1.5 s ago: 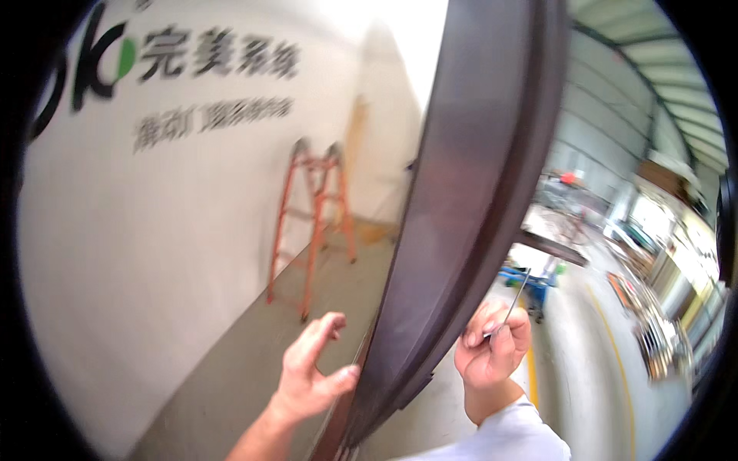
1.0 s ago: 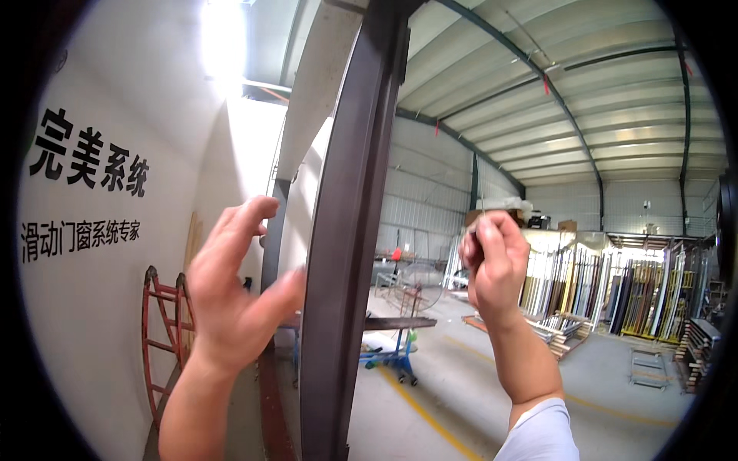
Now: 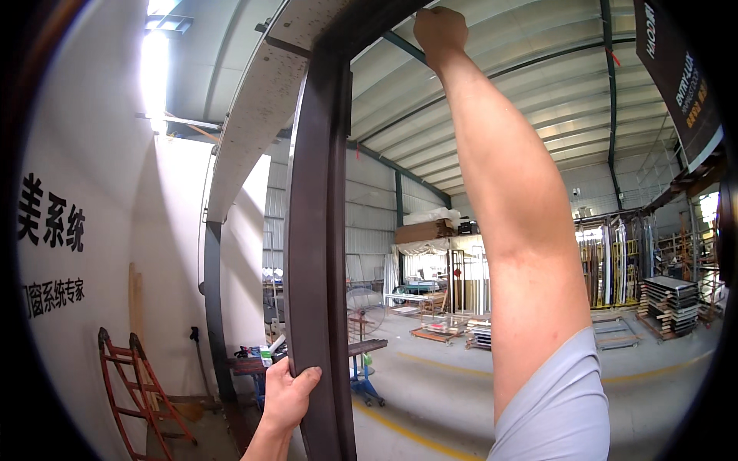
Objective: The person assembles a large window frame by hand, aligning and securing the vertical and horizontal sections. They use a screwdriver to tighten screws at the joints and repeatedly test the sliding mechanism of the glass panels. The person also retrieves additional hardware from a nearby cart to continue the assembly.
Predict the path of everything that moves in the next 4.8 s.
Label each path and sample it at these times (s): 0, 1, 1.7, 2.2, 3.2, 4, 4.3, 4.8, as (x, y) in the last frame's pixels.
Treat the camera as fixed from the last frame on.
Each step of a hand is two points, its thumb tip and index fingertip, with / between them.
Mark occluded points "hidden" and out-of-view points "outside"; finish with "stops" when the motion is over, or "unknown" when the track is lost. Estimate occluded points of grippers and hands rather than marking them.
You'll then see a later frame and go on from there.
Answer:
right hand: (424, 15)/(422, 21) (428, 3)/outside (418, 1)/(417, 2) (426, 1)/outside (410, 3)/(417, 9) (416, 1)/(423, 14) (415, 10)/(421, 18) (420, 7)/(426, 18)

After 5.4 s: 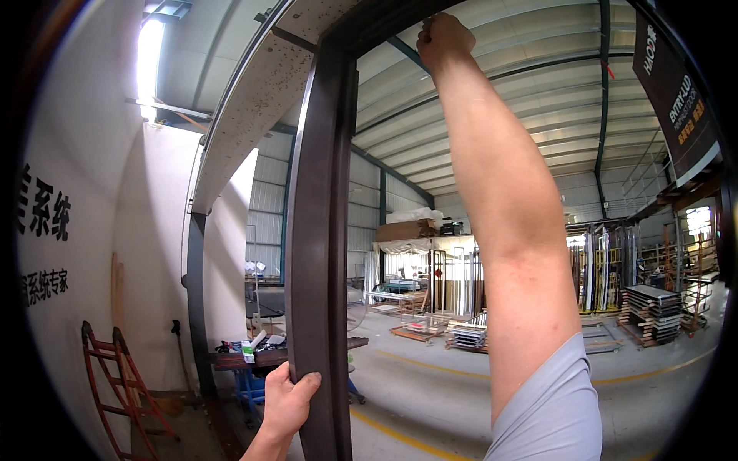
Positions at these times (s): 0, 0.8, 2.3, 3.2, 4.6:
small metal hex key: (426, 23) (425, 18) hidden (421, 15) (406, 22)
right hand: (437, 19)/(433, 17) (429, 12)/(429, 10) (419, 10)/(422, 13) (426, 11)/(427, 6) (406, 22)/(407, 14)

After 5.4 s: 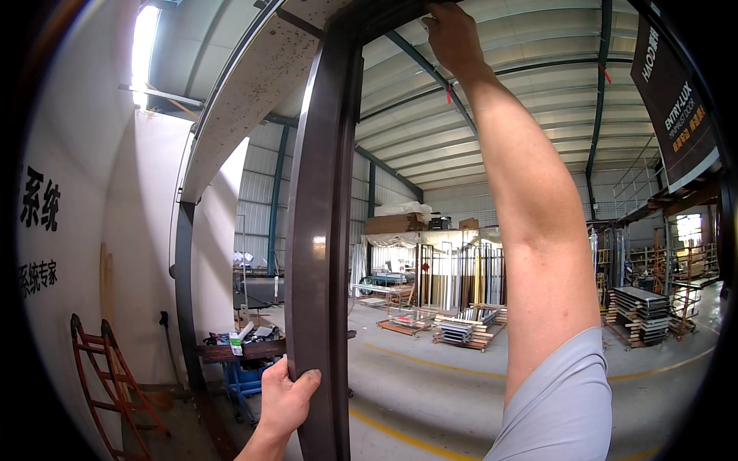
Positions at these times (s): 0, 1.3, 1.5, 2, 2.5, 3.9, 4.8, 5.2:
small metal hex key: (427, 14) hidden hidden hidden hidden hidden (453, 3) (460, 4)
right hand: (430, 19)/(429, 7) (436, 5)/(425, 6) (440, 10)/(433, 2) (433, 8)/(442, 17) (426, 11)/(415, 17) (428, 10)/(437, 12) (449, 6)/(454, 12) (458, 2)/(462, 6)

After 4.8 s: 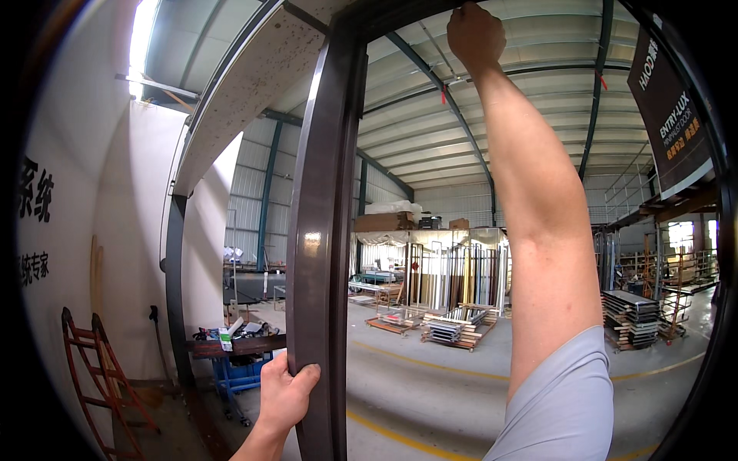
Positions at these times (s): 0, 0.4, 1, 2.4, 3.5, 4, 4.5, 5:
small metal hex key: (464, 7) (470, 8) (446, 13) (451, 11) hidden hidden hidden hidden
left hand: (313, 370)/(317, 358) (314, 367)/(320, 362) (314, 368)/(317, 363) (314, 368)/(319, 363) (284, 373)/(277, 355) (296, 365)/(294, 346) (300, 349)/(302, 354) (303, 351)/(303, 358)
right hand: (459, 10)/(463, 16) (468, 7)/(471, 11) (444, 5)/(443, 12) (461, 3)/(443, 13) (436, 189)/(432, 202) outside unknown

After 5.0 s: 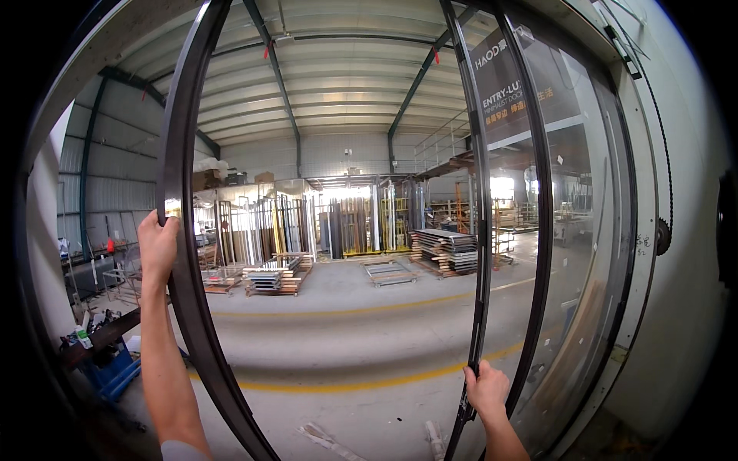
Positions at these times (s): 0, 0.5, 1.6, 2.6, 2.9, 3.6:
dark-framed sliding glass panel with handle: (542, 242) (529, 243) (476, 242) (466, 247) stops
left hand: (172, 218)/(172, 227) (204, 205)/(202, 219) (321, 198)/(307, 223) (313, 200)/(302, 221) (313, 203)/(309, 217) (297, 269)/(319, 287)
right hand: (467, 370)/(479, 376) (449, 382)/(463, 382) outside outside outside outside

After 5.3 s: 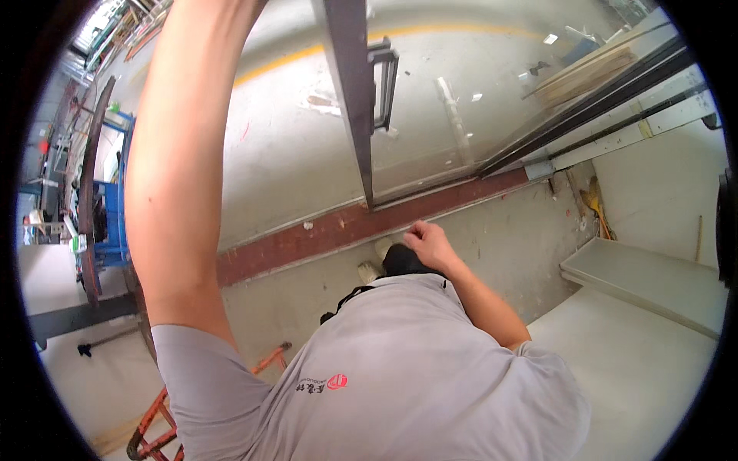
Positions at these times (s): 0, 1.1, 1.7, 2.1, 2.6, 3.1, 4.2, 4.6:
dark-framed sliding glass panel with handle: (479, 81) (479, 81) (479, 81) (551, 82) hidden hidden hidden hidden
right hand: (406, 235)/(409, 235) (407, 150)/(425, 156) (403, 205)/(460, 191) (399, 119)/(401, 140) (369, 104)/(483, 135) unknown

